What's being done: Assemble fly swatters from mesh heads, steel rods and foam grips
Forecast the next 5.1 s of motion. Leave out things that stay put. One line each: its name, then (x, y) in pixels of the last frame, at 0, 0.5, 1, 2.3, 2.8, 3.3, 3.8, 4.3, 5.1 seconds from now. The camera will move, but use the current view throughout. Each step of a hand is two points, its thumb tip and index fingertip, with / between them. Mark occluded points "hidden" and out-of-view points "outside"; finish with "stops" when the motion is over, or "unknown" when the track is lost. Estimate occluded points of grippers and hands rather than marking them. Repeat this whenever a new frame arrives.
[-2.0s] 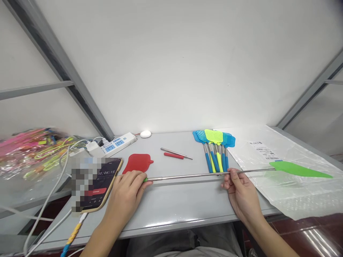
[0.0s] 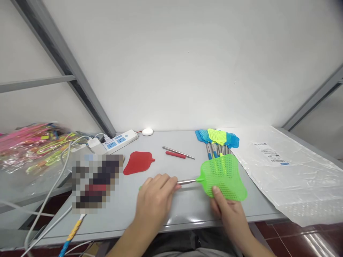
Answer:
green fly swatter: (199, 179) (199, 176) (210, 179) (217, 141) (216, 142) (215, 143) (214, 142) (225, 140) (223, 147)
left hand: (174, 182)/(173, 185) (173, 188)/(171, 187) (187, 196)/(186, 202) (223, 148)/(219, 159) (220, 150)/(217, 160) (219, 153)/(220, 163) (219, 154)/(220, 163) (230, 150)/(227, 158) (210, 162)/(212, 165)
right hand: (215, 185)/(224, 209) (219, 178)/(225, 201) (203, 188)/(210, 201) (228, 174)/(226, 163) (229, 175)/(225, 163) (229, 174)/(225, 162) (233, 171)/(230, 156) (237, 165)/(235, 157) (233, 170)/(228, 164)

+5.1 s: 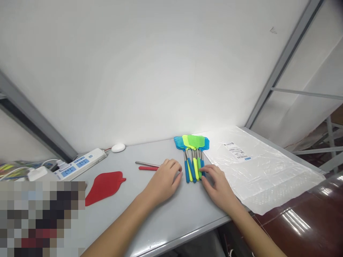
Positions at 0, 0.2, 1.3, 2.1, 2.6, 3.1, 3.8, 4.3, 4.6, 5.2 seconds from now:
telescopic steel rod: (151, 165) (151, 165) (172, 184) (166, 205) (167, 218) (163, 215) (168, 201) (156, 194) (152, 197) (151, 196)
red foam grip: (148, 168) (151, 170) (125, 216) (131, 219) (138, 230) (135, 221) (152, 201) (165, 196) (163, 198) (162, 198)
left hand: (181, 174)/(184, 175) (150, 183)/(155, 181) (121, 219)/(128, 217) (128, 228)/(134, 218) (136, 231)/(147, 218) (99, 183)/(143, 192) (151, 183)/(153, 194) (169, 199)/(171, 200) (165, 205)/(160, 206) (163, 204)/(161, 208)
right hand: (204, 176)/(200, 171) (196, 181)/(192, 177) (187, 187)/(186, 180) (182, 202)/(178, 201) (176, 218)/(171, 219) (175, 214)/(168, 216) (178, 202)/(177, 202) (156, 168)/(159, 185) (151, 164)/(160, 185) (145, 169)/(155, 187)

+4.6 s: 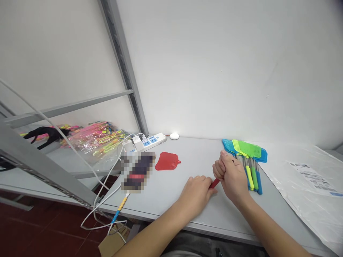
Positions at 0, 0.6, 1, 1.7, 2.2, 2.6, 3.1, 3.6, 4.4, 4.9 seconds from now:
telescopic steel rod: (221, 176) (220, 176) (225, 172) (209, 163) (192, 155) (196, 159) (200, 166) (197, 168) (208, 172) (204, 172)
red foam grip: (213, 186) (212, 185) (213, 186) (201, 184) (181, 171) (186, 174) (190, 180) (187, 182) (191, 177) (186, 179)
left hand: (217, 192)/(212, 191) (215, 189)/(212, 193) (212, 192)/(209, 194) (196, 200)/(188, 204) (176, 177)/(171, 191) (183, 183)/(173, 193) (184, 191)/(181, 202) (184, 192)/(176, 203) (168, 151)/(186, 155) (162, 157)/(185, 164)
right hand: (222, 151)/(226, 171) (217, 154)/(220, 171) (230, 149)/(231, 169) (212, 142)/(213, 149) (198, 136)/(198, 142) (201, 141)/(201, 146) (206, 145)/(205, 152) (202, 146)/(202, 155) (229, 151)/(222, 169) (213, 156)/(207, 175)

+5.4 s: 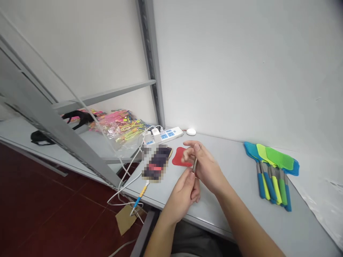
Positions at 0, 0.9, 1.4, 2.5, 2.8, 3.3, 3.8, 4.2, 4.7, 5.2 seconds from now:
red mesh swatter head: (181, 156) (228, 151) (309, 203) (295, 199) (294, 200) (291, 200) (307, 220) (309, 219) (286, 219) (334, 235)
telescopic steel rod: (194, 167) (204, 173) (237, 190) (238, 193) (238, 193) (238, 194) (242, 202) (243, 201) (242, 217) (253, 223)
red foam grip: (192, 187) hidden hidden hidden hidden hidden hidden hidden hidden (191, 225)
left hand: (193, 173)/(200, 183) (201, 180)/(206, 184) (231, 197)/(235, 193) (231, 195)/(234, 194) (229, 194)/(233, 193) (229, 196)/(233, 195) (228, 200)/(233, 202) (228, 202)/(233, 203) (244, 224)/(241, 230) (251, 229)/(243, 238)
right hand: (198, 142)/(187, 145) (236, 149)/(230, 153) (298, 205)/(289, 201) (290, 205)/(276, 219) (289, 204)/(276, 218) (280, 203)/(274, 217) (281, 218)/(281, 234) (278, 215)/(273, 228) (251, 212)/(249, 224) (281, 218)/(283, 237)

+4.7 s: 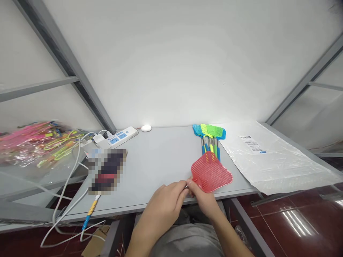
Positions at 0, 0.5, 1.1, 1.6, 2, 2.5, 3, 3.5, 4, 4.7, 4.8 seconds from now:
red mesh swatter head: (211, 173) (228, 170) (262, 163) (276, 169) (299, 165) (342, 173) outside outside (308, 179) (329, 168) (330, 167)
telescopic steel rod: (185, 186) (190, 186) (197, 185) (200, 184) (198, 183) (210, 191) (225, 186) (232, 181) (216, 185) (202, 174) (204, 174)
red foam grip: hidden (139, 214) (141, 211) (148, 197) (133, 202) (110, 223) (138, 212) (153, 181) (142, 194) (94, 193) (104, 191)
left hand: (185, 190)/(186, 195) (186, 191)/(185, 200) (188, 192)/(188, 196) (190, 189)/(190, 195) (180, 189)/(176, 198) (172, 204)/(168, 213) (195, 200)/(186, 204) (187, 192)/(189, 189) (184, 179)/(182, 194) (139, 171)/(140, 190) (136, 171)/(139, 190)
right hand: (190, 179)/(191, 188) (205, 173)/(208, 185) (196, 179)/(199, 197) (203, 179)/(209, 198) (229, 170)/(235, 191) (259, 172)/(267, 191) (208, 180)/(209, 199) (210, 170)/(211, 185) (191, 179)/(195, 196) (232, 160)/(236, 176) (234, 159)/(235, 175)

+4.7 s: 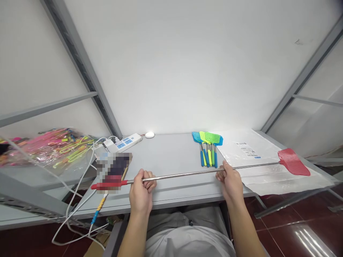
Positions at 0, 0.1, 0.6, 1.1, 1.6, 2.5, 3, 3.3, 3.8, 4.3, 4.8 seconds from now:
red mesh swatter head: (293, 162) (294, 162) (275, 159) (288, 169) (290, 170) (291, 163) (283, 160) (268, 155) (259, 156) (258, 157) (248, 163)
telescopic steel rod: (198, 173) (200, 173) (194, 167) (204, 168) (205, 171) (214, 170) (217, 172) (202, 169) (189, 168) (188, 171) (189, 174)
red foam grip: (109, 185) (116, 185) (121, 175) (136, 169) (134, 172) (139, 179) (155, 183) (139, 182) (123, 182) (123, 183) (138, 183)
left hand: (145, 169)/(145, 186) (142, 169)/(145, 186) (143, 170)/(144, 176) (142, 169)/(143, 181) (146, 169)/(148, 181) (146, 169)/(145, 182) (163, 172)/(164, 186) (145, 170)/(146, 183) (123, 171)/(132, 183) (130, 171)/(134, 184) (141, 170)/(147, 182)
right hand: (225, 161)/(229, 176) (226, 161)/(228, 175) (216, 162)/(214, 168) (226, 164)/(222, 167) (229, 165)/(223, 170) (215, 166)/(212, 170) (197, 173)/(194, 177) (208, 166)/(205, 167) (221, 162)/(217, 163) (212, 166)/(211, 166) (212, 165)/(209, 166)

